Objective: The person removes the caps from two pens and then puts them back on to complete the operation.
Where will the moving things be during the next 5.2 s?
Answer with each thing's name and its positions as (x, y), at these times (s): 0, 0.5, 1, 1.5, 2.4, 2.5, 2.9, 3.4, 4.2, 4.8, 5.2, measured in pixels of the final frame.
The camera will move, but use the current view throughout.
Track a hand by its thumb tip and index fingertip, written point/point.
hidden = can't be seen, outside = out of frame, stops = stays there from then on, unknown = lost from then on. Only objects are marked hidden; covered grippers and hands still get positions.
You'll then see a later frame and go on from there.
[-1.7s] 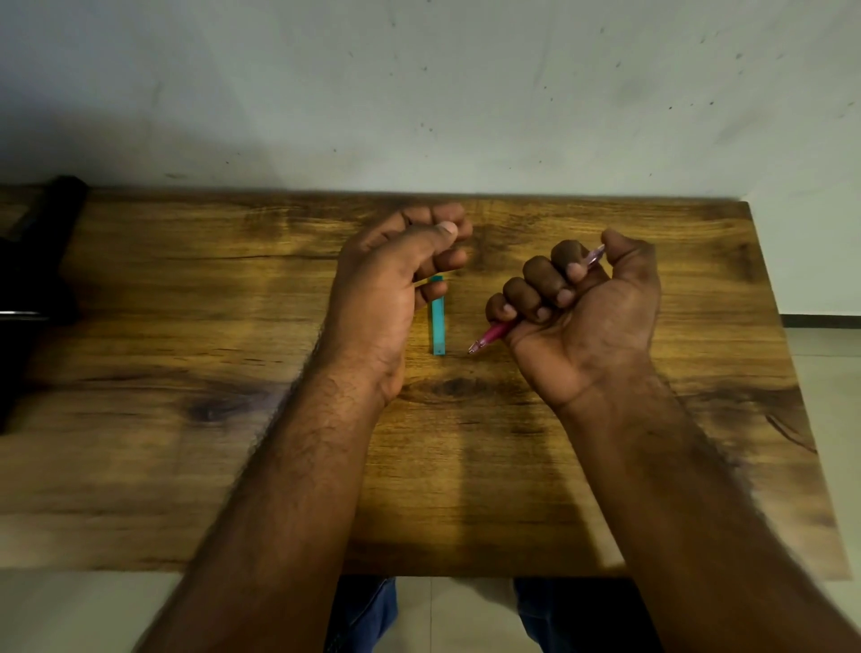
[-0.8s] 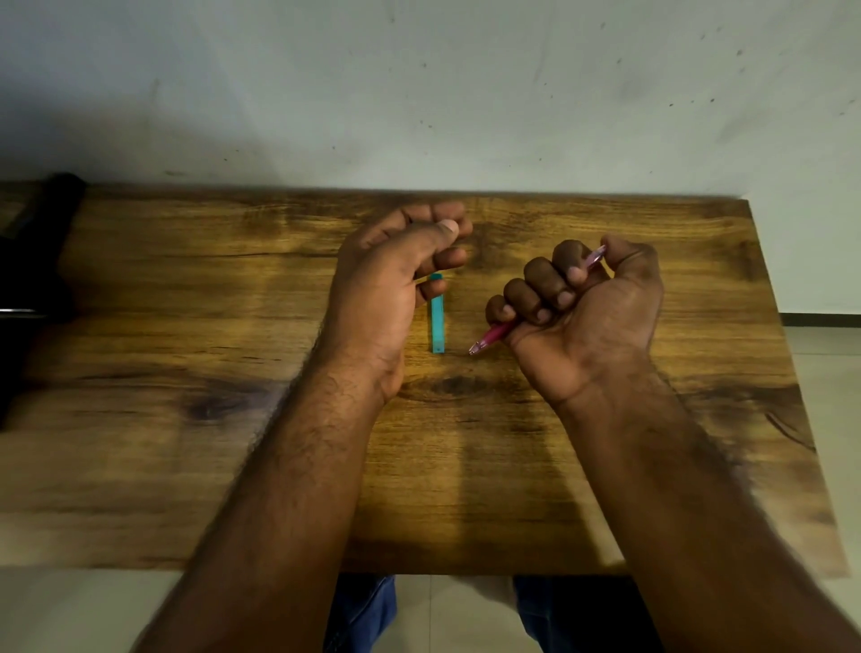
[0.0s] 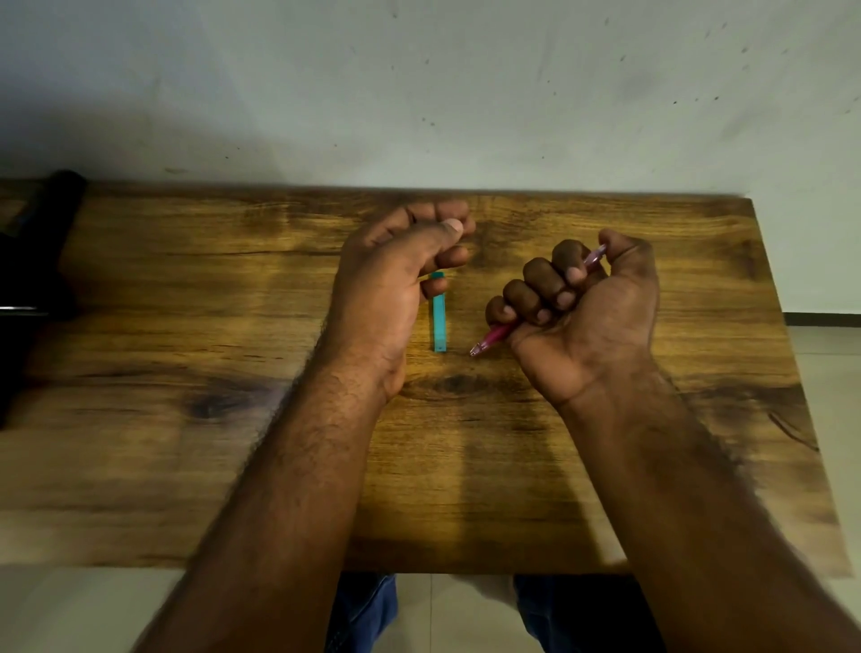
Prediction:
left hand: (444, 227)/(466, 211) (447, 228)/(468, 214) (449, 229)/(470, 216) (449, 229)/(471, 214) (450, 230)/(471, 216) (450, 229)/(471, 215) (450, 231)/(470, 216) (452, 230)/(472, 217) (458, 232)/(476, 219) stops

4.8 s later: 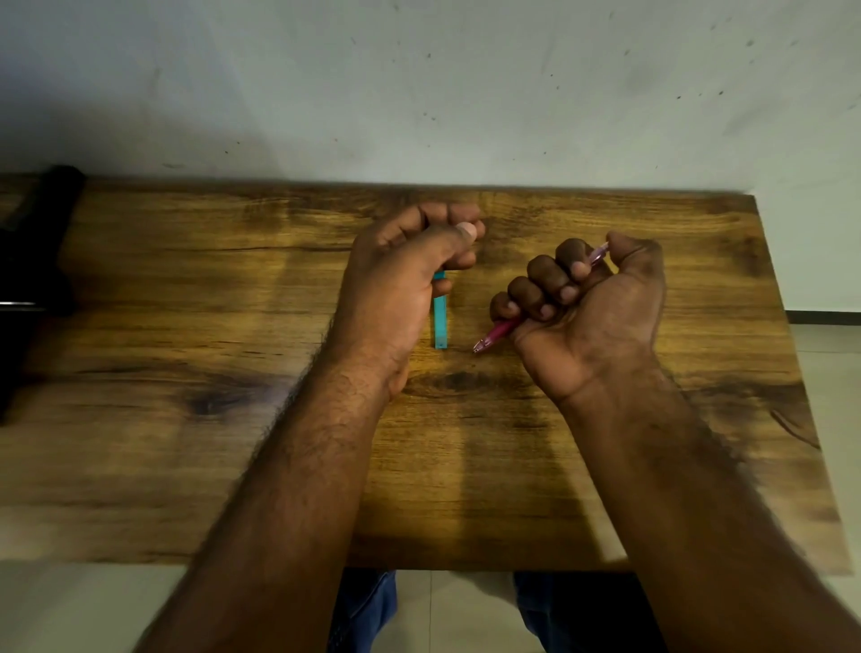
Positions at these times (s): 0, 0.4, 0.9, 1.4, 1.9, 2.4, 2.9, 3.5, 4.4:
pink mechanical pencil: (541, 299) (543, 293) (546, 292) (565, 274) (568, 270) (569, 267) (567, 266) (565, 266) (558, 276)
right hand: (604, 232)/(580, 272) (611, 226)/(578, 268) (612, 228)/(581, 268) (641, 217)/(601, 257) (646, 215)/(608, 252) (647, 212)/(611, 249) (650, 207)/(612, 249) (645, 209)/(605, 246) (634, 214)/(598, 253)

